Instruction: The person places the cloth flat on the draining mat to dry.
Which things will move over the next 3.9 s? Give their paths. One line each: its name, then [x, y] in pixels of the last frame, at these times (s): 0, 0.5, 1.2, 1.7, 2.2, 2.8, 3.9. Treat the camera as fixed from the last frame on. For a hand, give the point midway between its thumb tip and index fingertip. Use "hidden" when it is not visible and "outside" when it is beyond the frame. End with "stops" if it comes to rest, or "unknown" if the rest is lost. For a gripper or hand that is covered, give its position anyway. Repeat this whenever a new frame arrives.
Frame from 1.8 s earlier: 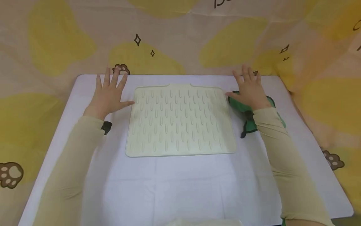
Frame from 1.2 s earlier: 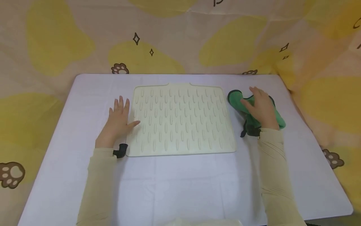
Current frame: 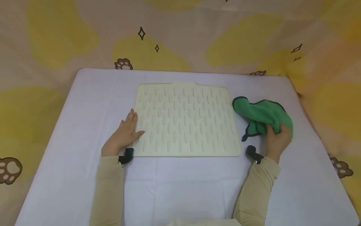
green cloth with black trim: [263, 114] [254, 113] [228, 110] [207, 113] [191, 110] [183, 117] [184, 118]
right hand: [271, 124] [266, 116] [241, 109] [218, 108] [204, 98] [189, 116] [208, 110]

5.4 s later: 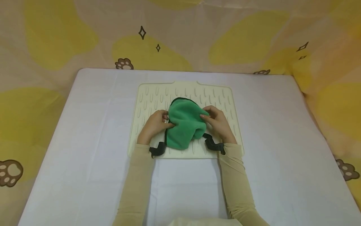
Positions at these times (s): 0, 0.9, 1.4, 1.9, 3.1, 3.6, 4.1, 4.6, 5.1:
green cloth with black trim: [186, 123] [184, 124] [181, 122] [178, 123] [177, 125] [176, 124] [179, 123] [176, 124] [182, 121]
left hand: [169, 119] [162, 111] [158, 108] [158, 106] [147, 103] [143, 103] [143, 103] [140, 103] [144, 104]
right hand: [199, 114] [200, 111] [203, 110] [199, 113] [206, 118] [207, 122] [212, 111] [209, 122] [217, 109]

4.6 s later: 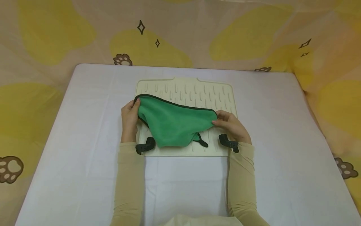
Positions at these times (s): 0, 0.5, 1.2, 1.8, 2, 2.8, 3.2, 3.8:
green cloth with black trim: [175, 122] [182, 118] [185, 123] [185, 122] [184, 121] [185, 121] [183, 114] [184, 105]
left hand: [139, 101] [143, 102] [146, 111] [146, 110] [146, 109] [145, 108] [141, 100] [144, 88]
right hand: [209, 120] [218, 107] [222, 115] [221, 115] [220, 110] [219, 112] [218, 101] [218, 89]

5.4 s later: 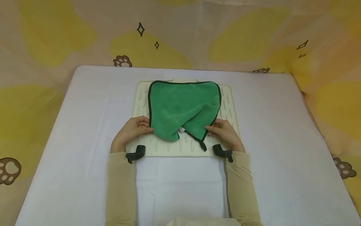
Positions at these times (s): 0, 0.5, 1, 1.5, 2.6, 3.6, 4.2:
left hand: [149, 128] [148, 127] [149, 130] [145, 132] [142, 126] [145, 130] [145, 136]
right hand: [205, 127] [208, 127] [208, 128] [213, 127] [213, 125] [214, 127] [219, 135]

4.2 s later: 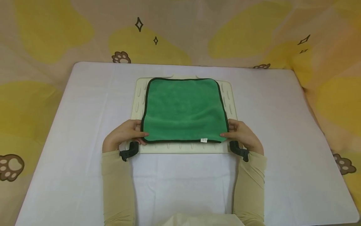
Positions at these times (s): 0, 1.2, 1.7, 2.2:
left hand: [145, 134] [140, 139] [142, 136] [141, 132]
right hand: [219, 132] [225, 139] [222, 134] [222, 131]

